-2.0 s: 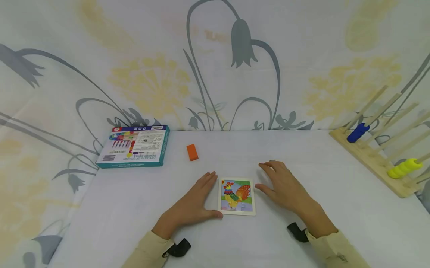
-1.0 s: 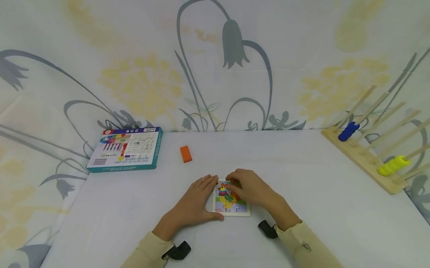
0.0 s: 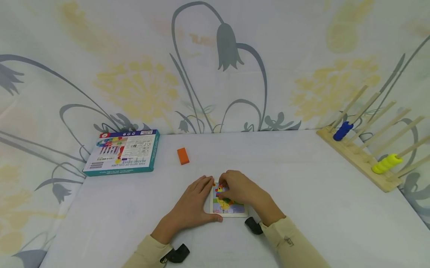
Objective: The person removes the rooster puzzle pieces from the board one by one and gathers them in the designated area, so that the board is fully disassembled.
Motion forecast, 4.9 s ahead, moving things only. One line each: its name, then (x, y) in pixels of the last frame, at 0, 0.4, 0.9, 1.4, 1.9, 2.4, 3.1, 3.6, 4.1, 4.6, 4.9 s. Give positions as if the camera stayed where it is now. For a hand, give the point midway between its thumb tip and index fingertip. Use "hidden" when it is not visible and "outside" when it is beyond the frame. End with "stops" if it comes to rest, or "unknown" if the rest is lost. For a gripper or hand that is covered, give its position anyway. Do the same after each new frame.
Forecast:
rooster head puzzle piece: (219, 188) (219, 188) (219, 187) (220, 187) (220, 187) (222, 183) (229, 150) stops
right hand: (221, 191) (221, 190) (221, 189) (221, 187) (222, 186) (224, 181) (231, 150) (232, 147) (231, 147) (234, 145) (236, 152)

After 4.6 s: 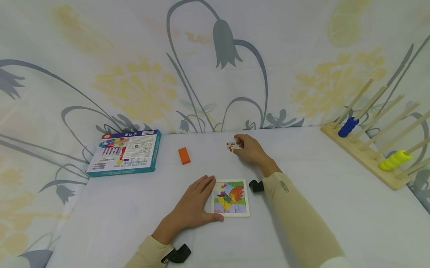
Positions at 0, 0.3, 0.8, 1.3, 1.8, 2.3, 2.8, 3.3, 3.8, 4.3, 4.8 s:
right hand: (236, 144) (238, 151) (235, 181) (234, 188) (232, 190) (232, 189) (232, 189) (231, 188) (231, 190) (226, 192) (227, 190)

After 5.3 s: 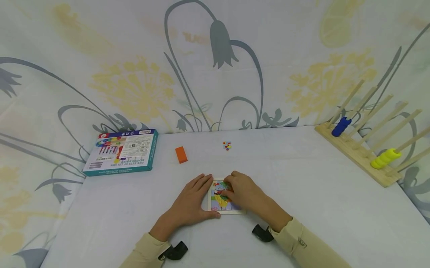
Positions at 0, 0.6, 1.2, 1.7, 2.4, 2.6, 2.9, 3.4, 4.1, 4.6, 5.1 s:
blue and green puzzle piece: (222, 185) (221, 185) (222, 185) (235, 169) (240, 147) stops
right hand: (225, 188) (224, 189) (226, 186) (238, 169) (245, 148) (244, 145) (244, 144) (244, 144) (246, 145) (242, 168) (239, 185)

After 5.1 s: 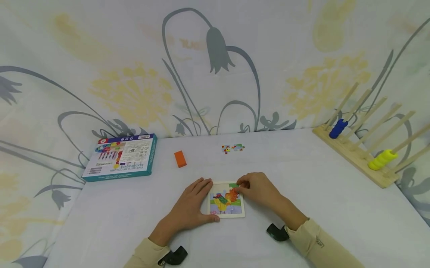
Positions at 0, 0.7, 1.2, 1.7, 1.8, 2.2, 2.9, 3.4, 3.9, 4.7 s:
green and orange puzzle piece: (233, 188) (234, 188) (234, 188) (234, 188) (234, 188) (234, 189) (236, 183) (247, 172) (250, 158) (251, 147)
right hand: (238, 188) (238, 191) (238, 191) (236, 190) (236, 189) (237, 188) (240, 183) (248, 171) (252, 157) (253, 146)

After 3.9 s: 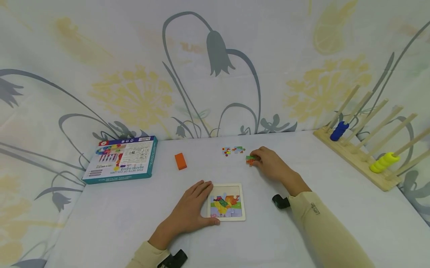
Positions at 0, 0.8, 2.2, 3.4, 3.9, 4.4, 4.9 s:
green and orange puzzle piece: (251, 160) (252, 149) stops
right hand: (253, 160) (254, 148) (251, 150) (220, 199) stops

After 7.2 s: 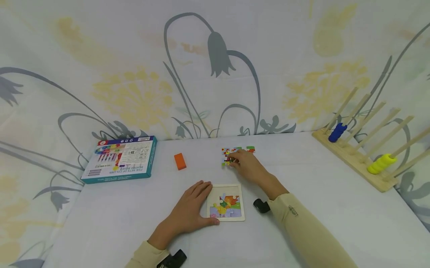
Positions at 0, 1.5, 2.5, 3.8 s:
right hand: (230, 161) (230, 162) (230, 161) (226, 202)

